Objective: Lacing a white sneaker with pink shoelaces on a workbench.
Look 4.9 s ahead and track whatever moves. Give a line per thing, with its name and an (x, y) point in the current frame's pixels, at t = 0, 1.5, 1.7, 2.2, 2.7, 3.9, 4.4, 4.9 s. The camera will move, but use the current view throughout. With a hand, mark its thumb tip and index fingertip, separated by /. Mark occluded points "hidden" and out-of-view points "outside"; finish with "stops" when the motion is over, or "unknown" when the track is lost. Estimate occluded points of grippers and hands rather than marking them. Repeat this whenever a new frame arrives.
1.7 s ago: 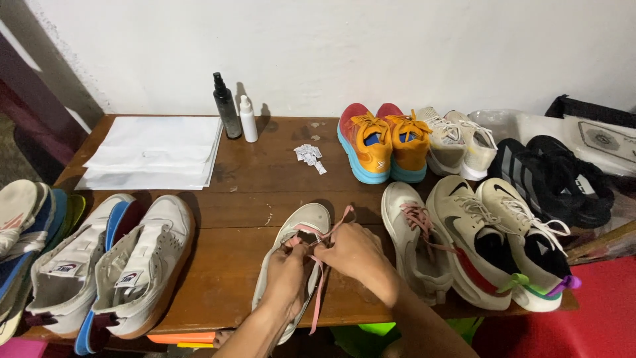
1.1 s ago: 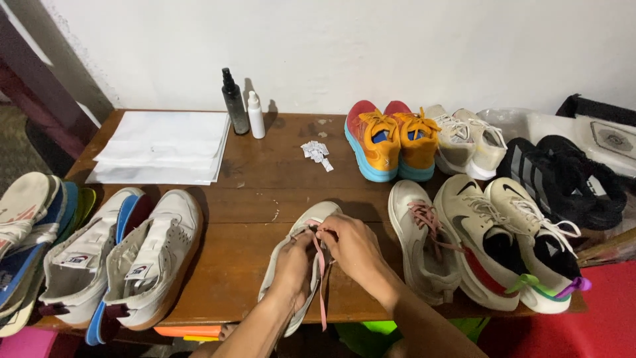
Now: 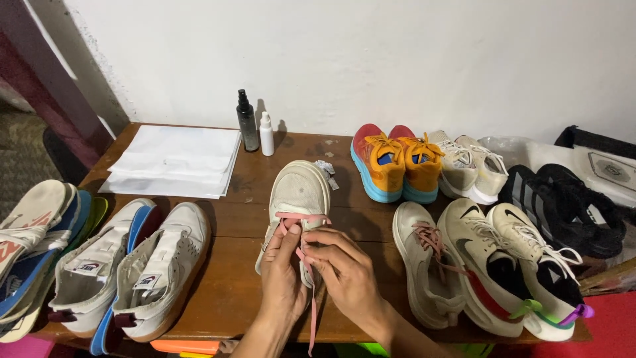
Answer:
white sneaker: (298, 224) (302, 221) (309, 223) (310, 225) (302, 221) (296, 224) (311, 231) (309, 229)
pink shoelace: (305, 249) (306, 247) (313, 250) (315, 250) (305, 249) (306, 252) (323, 229) (319, 252)
left hand: (297, 228)/(300, 219) (301, 230)/(300, 220) (304, 236)/(308, 220) (311, 231)/(312, 221) (277, 226)/(300, 217) (279, 224)/(293, 224) (308, 229)/(327, 230) (297, 229)/(312, 228)
right hand: (310, 254)/(306, 252) (342, 228)/(338, 222) (336, 234)/(339, 222) (345, 232)/(346, 231) (324, 240)/(333, 238) (322, 282)/(329, 287) (319, 250)/(330, 254) (321, 265)/(334, 276)

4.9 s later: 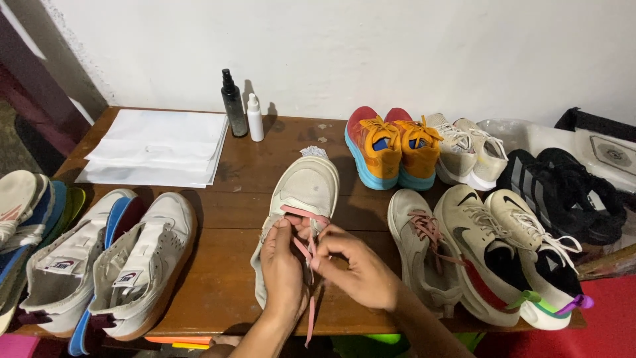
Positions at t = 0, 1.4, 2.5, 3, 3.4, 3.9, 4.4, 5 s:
right hand: (312, 263)/(325, 274) (321, 249)/(321, 262) (304, 255)/(310, 260) (304, 255)/(311, 261) (305, 255)/(310, 261) (309, 261)/(317, 267) (308, 246)/(316, 263) (309, 262)/(325, 278)

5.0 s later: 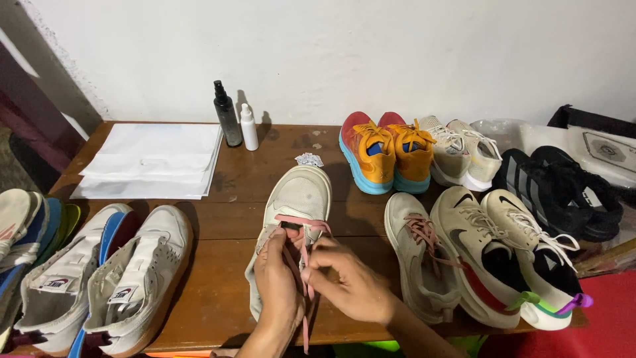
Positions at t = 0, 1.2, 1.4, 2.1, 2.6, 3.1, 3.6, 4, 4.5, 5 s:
pink shoelace: (304, 257) (307, 260) (311, 227) (291, 263) (299, 252) (303, 250) (298, 225) (302, 252) stops
left hand: (280, 234)/(296, 237) (285, 237)/(302, 241) (294, 233)/(310, 234) (271, 232)/(283, 223) (284, 231)/(293, 222) (299, 231)/(298, 222) (300, 232)/(299, 225) (294, 229)/(305, 227) (291, 231)/(307, 243) (290, 231)/(307, 227)
right hand: (303, 272)/(320, 287) (312, 249)/(323, 276) (307, 250)/(327, 271) (300, 265)/(312, 278) (300, 264)/(311, 274) (306, 263)/(316, 270) (304, 258)/(314, 268) (304, 264)/(311, 270) (300, 266)/(311, 273) (305, 266)/(315, 269)

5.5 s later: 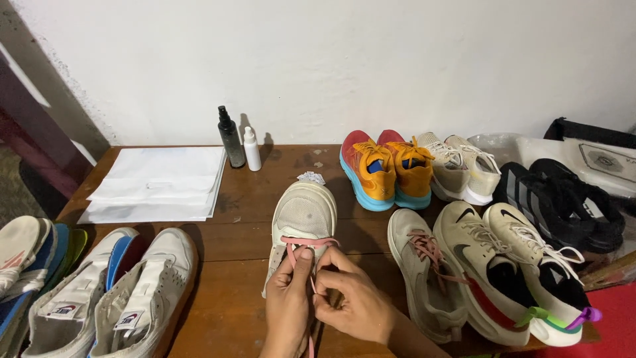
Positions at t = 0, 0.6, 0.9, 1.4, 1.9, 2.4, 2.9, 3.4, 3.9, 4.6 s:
pink shoelace: (311, 276) (311, 277) (308, 275) (308, 274) (313, 249) (310, 277) (310, 255) (305, 271) (311, 259) (311, 257)
left hand: (308, 251)/(319, 249) (310, 256)/(316, 260) (294, 257)/(313, 249) (305, 252)/(317, 247) (307, 253)/(326, 246) (299, 251)/(316, 254) (308, 251)/(321, 244) (301, 250)/(309, 245) (306, 250)/(314, 242) (307, 250)/(315, 243)
right hand: (318, 298)/(328, 300) (313, 285)/(323, 284) (308, 287)/(321, 283) (310, 285)/(317, 291) (311, 279)/(322, 291) (317, 299)/(330, 306) (314, 294)/(327, 296) (311, 310)/(325, 315) (310, 289)/(315, 292) (309, 286)/(317, 293)

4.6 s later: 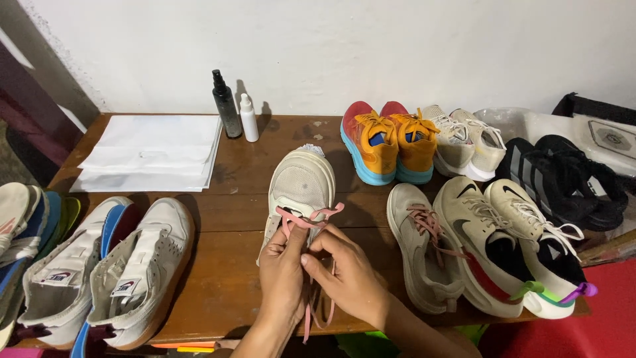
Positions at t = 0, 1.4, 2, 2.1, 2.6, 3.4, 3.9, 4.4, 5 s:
pink shoelace: (308, 229) (310, 251) (310, 250) (307, 250) (309, 226) (310, 256) (311, 255) (311, 253) (313, 248)
left hand: (304, 222)/(312, 214) (306, 222)/(313, 219) (309, 223)/(315, 217) (307, 222)/(313, 213) (310, 222)/(315, 212) (309, 221)/(314, 221) (310, 223)/(314, 217) (309, 223)/(313, 214) (318, 224)/(318, 219)
right hand: (306, 257)/(314, 264) (319, 274)/(333, 275) (313, 267)/(325, 271) (316, 276)/(330, 278) (308, 253)/(314, 256) (316, 266)/(325, 270) (312, 268)/(326, 272) (327, 281)/(342, 280) (316, 258)/(322, 264)

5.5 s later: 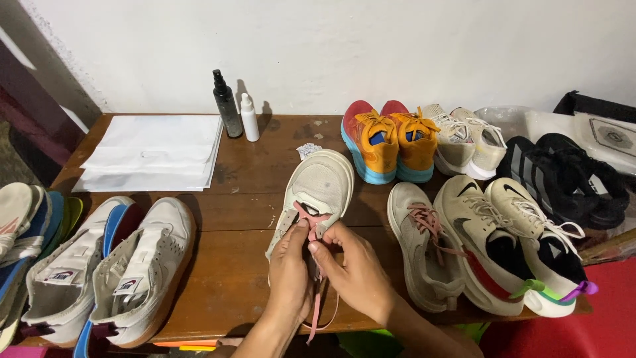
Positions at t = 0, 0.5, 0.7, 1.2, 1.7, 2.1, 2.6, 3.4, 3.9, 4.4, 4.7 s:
white sneaker: (310, 217) (310, 215) (317, 215) (317, 218) (321, 218) (321, 217) (322, 220) (310, 246) (312, 247) (314, 252) (308, 229)
pink shoelace: (314, 241) (318, 247) (327, 247) (323, 251) (327, 251) (330, 249) (331, 250) (315, 266) (325, 270) stops
left hand: (303, 224)/(314, 234) (297, 229)/(320, 231) (305, 228)/(322, 239) (303, 229)/(312, 247) (307, 228)/(309, 249) (312, 230)/(314, 250) (327, 230)/(323, 221) (319, 234)/(325, 226) (325, 236)/(330, 230) (322, 233)/(331, 231) (314, 232)/(319, 234)
right hand: (312, 246)/(325, 252) (328, 231)/(336, 232) (335, 224)/(348, 202) (354, 210)/(348, 213) (344, 217)/(345, 214) (350, 216)/(354, 206) (350, 217)/(353, 218) (332, 228)/(329, 225) (333, 229)/(338, 230) (335, 226)/(333, 225) (335, 225)/(333, 220)

